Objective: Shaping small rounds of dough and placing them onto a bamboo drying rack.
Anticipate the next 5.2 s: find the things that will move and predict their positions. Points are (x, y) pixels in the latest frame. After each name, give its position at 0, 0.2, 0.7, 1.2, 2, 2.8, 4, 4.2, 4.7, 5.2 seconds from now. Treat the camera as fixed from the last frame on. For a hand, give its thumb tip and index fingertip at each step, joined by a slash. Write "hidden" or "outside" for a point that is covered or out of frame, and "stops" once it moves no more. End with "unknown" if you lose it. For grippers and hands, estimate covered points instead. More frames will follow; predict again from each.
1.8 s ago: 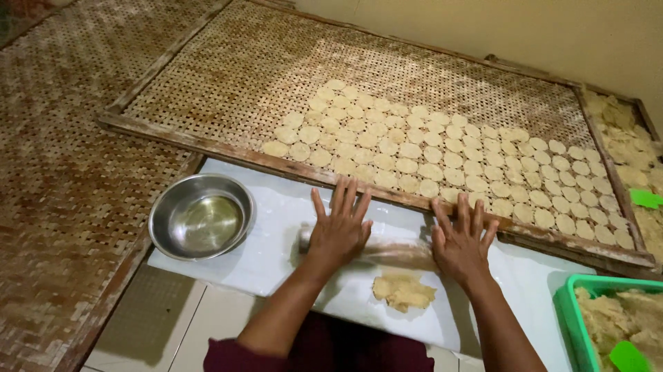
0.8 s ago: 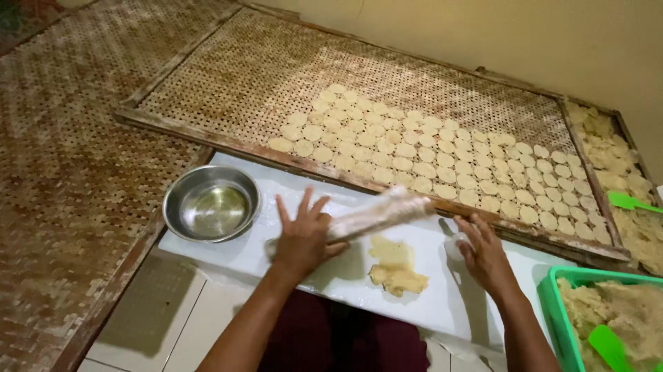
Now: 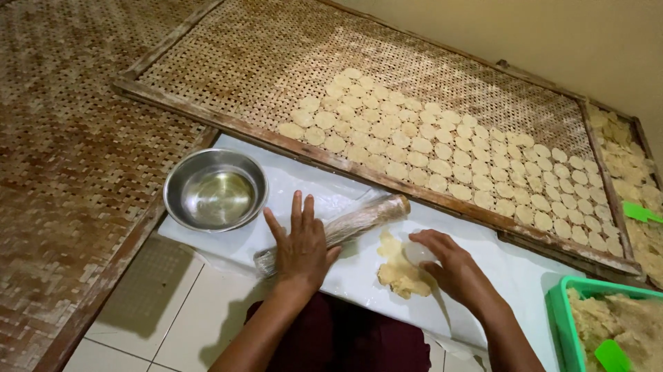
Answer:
small translucent plastic cutter cup: (417, 252) (407, 250) (391, 247) (388, 246) (391, 247) (457, 246) hidden hidden hidden hidden
left hand: (341, 250)/(315, 234) (347, 246)/(315, 223) (350, 243)/(315, 223) (350, 243)/(316, 224) (351, 244)/(317, 222) (353, 242)/(318, 226) (349, 242)/(321, 221) (351, 240)/(329, 206) (397, 253)/(383, 237) (402, 261)/(388, 248)
right hand: (423, 267)/(410, 235) (413, 266)/(397, 235) (402, 266)/(385, 234) (396, 264)/(382, 233) (398, 264)/(386, 232) (446, 254)/(451, 231) (415, 236)/(410, 224) (423, 232)/(417, 220) (415, 241)/(410, 233) (410, 248)/(406, 237)

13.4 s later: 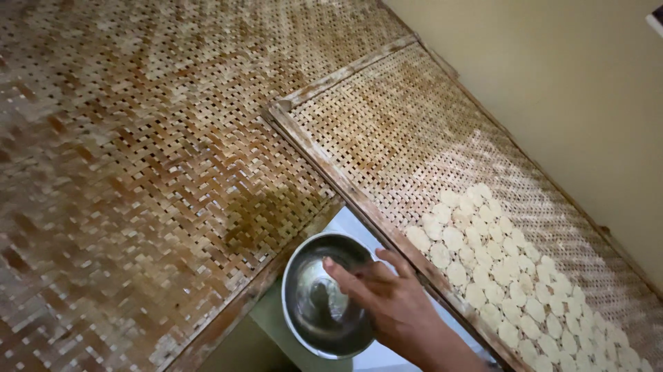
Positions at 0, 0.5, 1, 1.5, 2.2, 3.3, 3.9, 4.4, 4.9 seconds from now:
right hand: (347, 310)/(329, 262) (357, 325)/(325, 261) outside outside outside outside outside outside outside

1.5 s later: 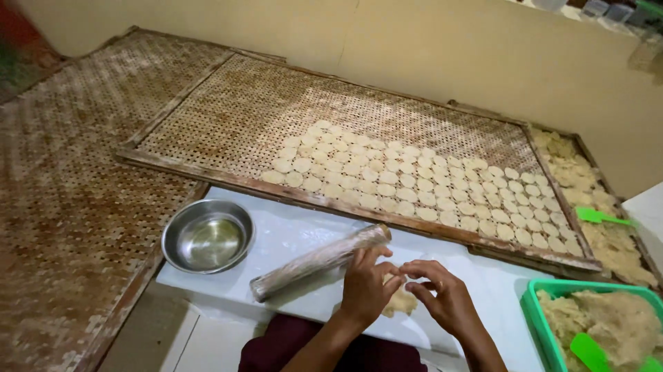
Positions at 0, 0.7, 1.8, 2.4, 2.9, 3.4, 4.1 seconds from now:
plastic-wrapped wooden rolling pin: (320, 261) (320, 261) (376, 284) (385, 276) (393, 257) (389, 261) (388, 252)
left hand: (399, 278)/(394, 278) (372, 292)/(376, 274) (391, 299)/(385, 263) (384, 262)/(384, 235) (386, 224)/(392, 201) (383, 237)/(391, 210) (386, 219)/(390, 192)
right hand: (407, 288)/(402, 273) (421, 333)/(414, 304) (410, 315)/(407, 277) (421, 278)/(419, 256) (422, 236)/(423, 217) (419, 250)/(421, 227) (414, 230)/(419, 210)

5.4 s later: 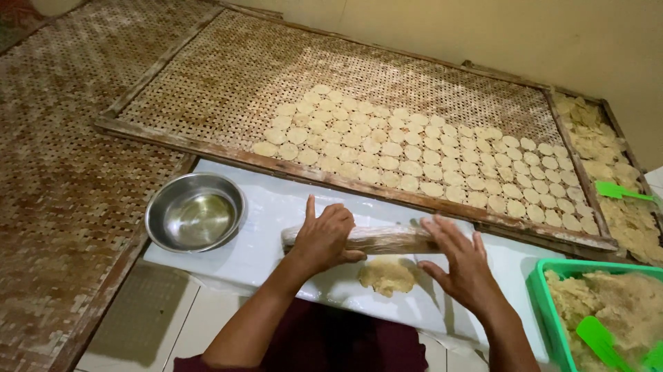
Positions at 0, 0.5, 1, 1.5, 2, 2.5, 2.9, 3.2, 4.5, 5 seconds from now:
plastic-wrapped wooden rolling pin: (368, 240) (375, 230) (342, 221) (346, 225) (347, 225) (350, 227) (350, 229) stops
left hand: (362, 260)/(349, 235) (365, 248)/(350, 227) (336, 242)/(319, 226) (339, 248)/(318, 234) (341, 247)/(320, 234) (344, 248)/(323, 235) (345, 250)/(323, 237) (345, 251)/(325, 236) (339, 251)/(317, 239) (340, 253)/(318, 239)
right hand: (421, 267)/(424, 221) (453, 270)/(478, 230) (416, 258)/(399, 242) (408, 256)/(393, 235) (419, 280)/(406, 268) (434, 274)/(418, 249) (416, 271)/(405, 264) (437, 298)/(420, 271) (422, 297)/(417, 270) (399, 285)/(394, 253)

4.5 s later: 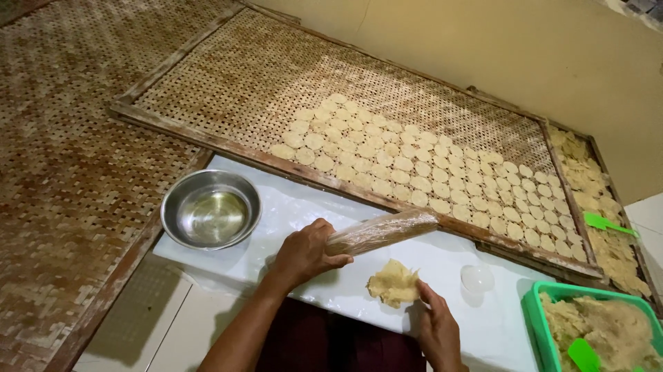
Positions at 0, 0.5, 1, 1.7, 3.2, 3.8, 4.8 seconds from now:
plastic-wrapped wooden rolling pin: (356, 240) (357, 242) (383, 268) (366, 233) (380, 277) (388, 255) (387, 263)
lump of yellow dough: (394, 284) (389, 284) (395, 292) (395, 287) (407, 296) stops
left hand: (349, 260)/(327, 246) (350, 261)/(328, 246) (378, 285)/(364, 259) (359, 252)/(337, 233) (377, 293)/(361, 268) (389, 233)/(396, 206) (383, 271)/(386, 250)
right hand: (422, 312)/(419, 285) (402, 298)/(400, 266) (428, 299)/(430, 256) (399, 293)/(399, 274) (426, 273)/(421, 258) (431, 239)/(434, 215) (423, 247)/(430, 223)

